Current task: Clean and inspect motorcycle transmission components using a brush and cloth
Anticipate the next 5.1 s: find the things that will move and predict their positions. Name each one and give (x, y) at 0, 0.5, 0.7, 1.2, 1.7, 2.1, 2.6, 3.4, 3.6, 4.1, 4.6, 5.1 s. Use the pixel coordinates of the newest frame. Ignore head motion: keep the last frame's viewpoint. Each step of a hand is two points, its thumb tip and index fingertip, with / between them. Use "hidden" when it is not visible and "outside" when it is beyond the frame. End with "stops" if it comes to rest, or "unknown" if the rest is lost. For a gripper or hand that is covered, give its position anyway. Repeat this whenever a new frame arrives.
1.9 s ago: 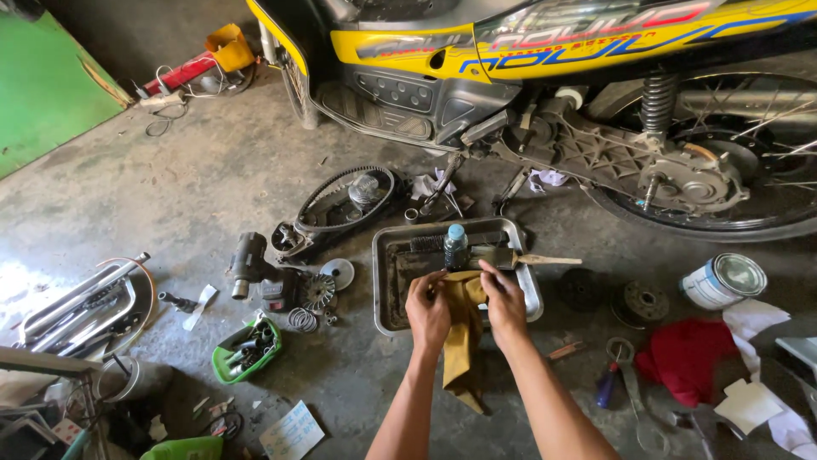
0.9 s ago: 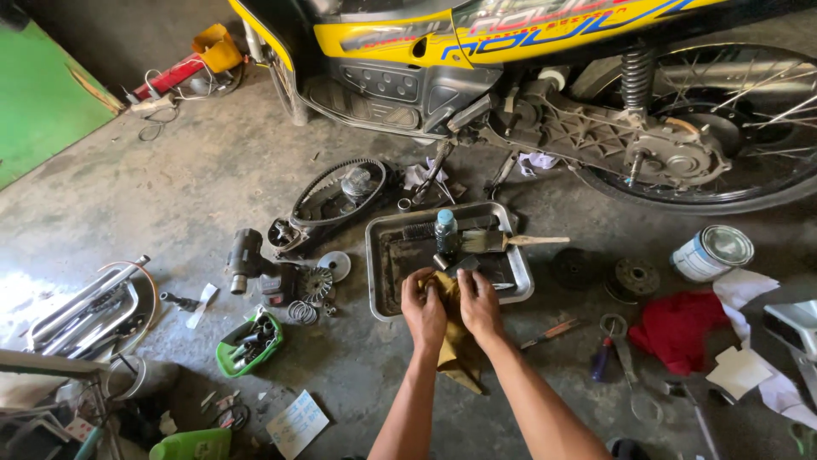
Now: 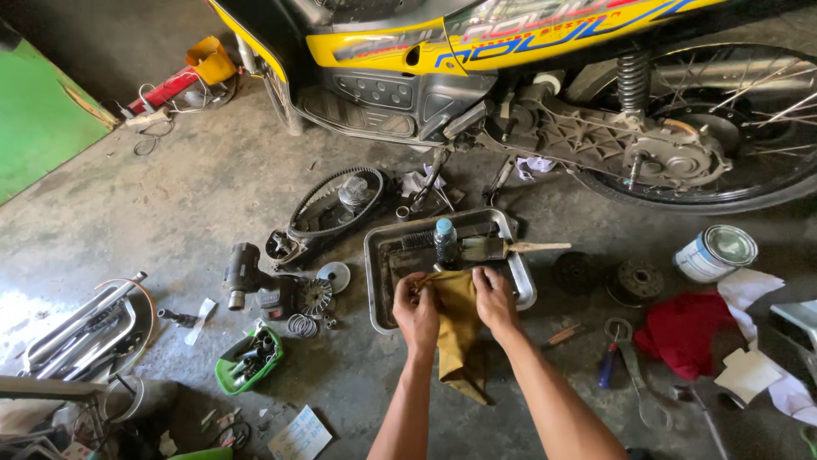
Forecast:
left hand: (427, 287)/(424, 276) (424, 287)/(423, 277) (430, 289)/(429, 278) (435, 289)/(433, 279) (447, 292)/(444, 280) (427, 286)/(428, 279) (425, 286)/(431, 274) (433, 292)/(435, 270) (425, 290)/(424, 274) (438, 293)/(440, 280) (453, 298)/(450, 279) (455, 299)/(463, 284)
right hand: (480, 272)/(477, 273) (464, 274)/(463, 271) (467, 272)/(463, 274) (479, 269)/(474, 278) (484, 266)/(475, 276) (464, 283)/(463, 273) (473, 274)/(471, 270) (478, 276)/(474, 277) (480, 272)/(474, 276) (481, 272)/(474, 280) (466, 282)/(462, 286) (466, 284)/(465, 289)

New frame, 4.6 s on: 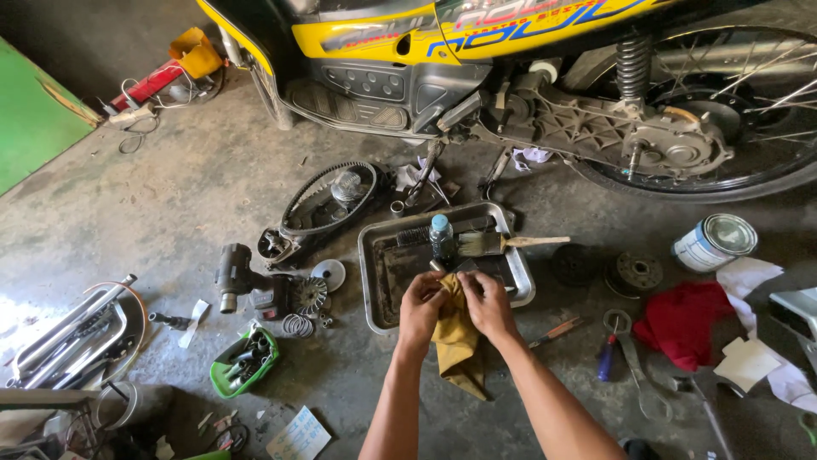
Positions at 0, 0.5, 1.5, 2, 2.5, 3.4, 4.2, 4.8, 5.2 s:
yellow cloth: (456, 335) (457, 337) (451, 339) (450, 343) (448, 344) (448, 346) (431, 354) (417, 362) (432, 357)
left hand: (446, 293)/(443, 274) (448, 295)/(456, 279) (426, 289)/(429, 287) (430, 293)/(433, 294) (428, 302)/(434, 298) (431, 315)/(436, 295) (325, 311)/(323, 307) (358, 297)/(360, 287) (381, 283)/(384, 274)
right hand: (459, 276)/(456, 281) (459, 279)/(458, 284) (440, 298)/(438, 286) (446, 299)/(440, 290) (449, 305)/(441, 296) (445, 306)/(444, 295) (426, 323)/(423, 313) (414, 341)/(409, 332) (428, 321)/(424, 310)

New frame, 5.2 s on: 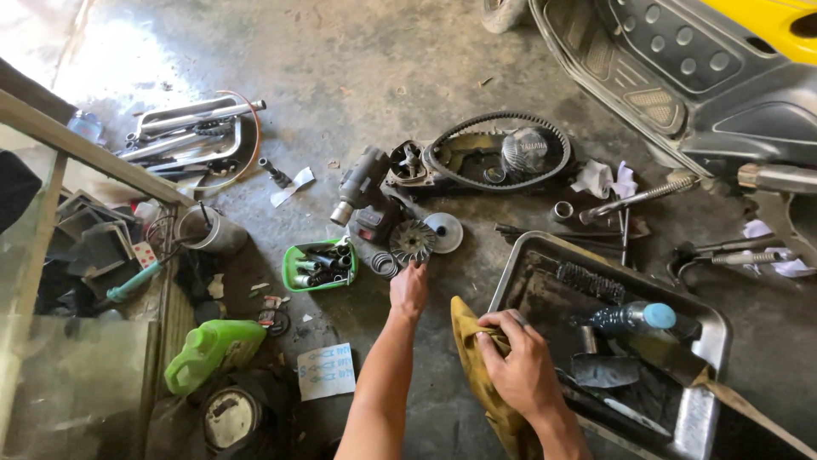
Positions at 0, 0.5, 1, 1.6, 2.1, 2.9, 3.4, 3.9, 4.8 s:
yellow cloth: (481, 377) (503, 369) (524, 365) (523, 369) (548, 390) stops
green and white toothbrush: (625, 411) (625, 411) (625, 411) (625, 411) (625, 411) (578, 311) (591, 290) (600, 312) (579, 315)
small dark metal part: hidden hidden hidden hidden hidden hidden (434, 257) (449, 259) (461, 271)
left hand: (419, 278)/(423, 269) (417, 267)/(421, 262) (411, 259)/(410, 258) (489, 270)/(492, 266) (468, 279)/(472, 274) (456, 261)/(453, 248) (434, 254)/(421, 247) (441, 250)/(432, 245) (459, 255)/(448, 253)
right hand: (483, 339)/(481, 326) (491, 338)/(490, 326) (506, 333)/(501, 318) (551, 356)/(542, 350) (553, 319)/(552, 310) (532, 310)/(525, 301) (536, 297)/(533, 288) (532, 294)/(526, 293) (518, 285)/(507, 282)

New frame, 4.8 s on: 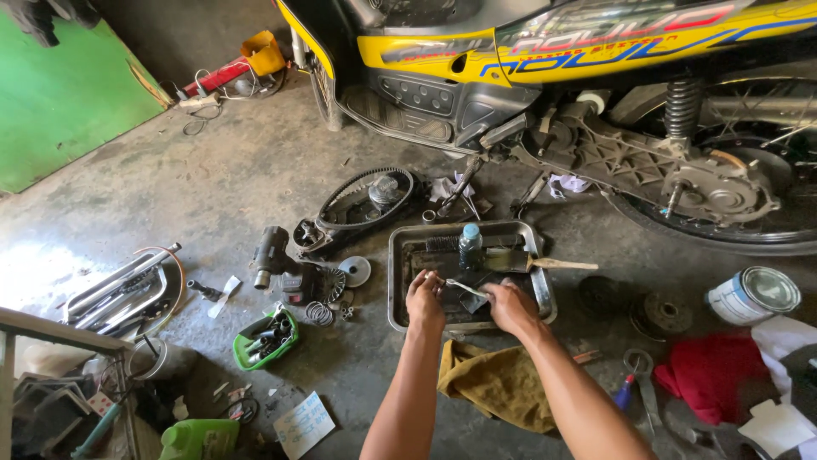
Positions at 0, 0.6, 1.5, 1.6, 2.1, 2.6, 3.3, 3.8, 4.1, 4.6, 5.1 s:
green and white toothbrush: (472, 290) (476, 286) (465, 285) (465, 284) (466, 287) (465, 285) (463, 289) (468, 284) (469, 271) (469, 270) (475, 280)
left hand: (433, 271)/(424, 270) (419, 274)/(415, 273) (437, 274)/(428, 270) (438, 273)/(429, 269) (439, 273)/(423, 273) (437, 273)/(428, 273) (441, 298)/(444, 288) (438, 289)/(443, 279) (443, 265)/(445, 262) (443, 266)/(446, 267) (447, 279)/(447, 273)
right hand: (489, 297)/(480, 294) (491, 298)/(484, 290) (478, 297)/(473, 290) (478, 295)/(473, 289) (477, 299)/(475, 294) (482, 293)/(476, 289) (482, 290)/(480, 287) (483, 282)/(478, 276) (482, 266)/(479, 258) (482, 271)/(482, 269) (486, 276)/(487, 278)

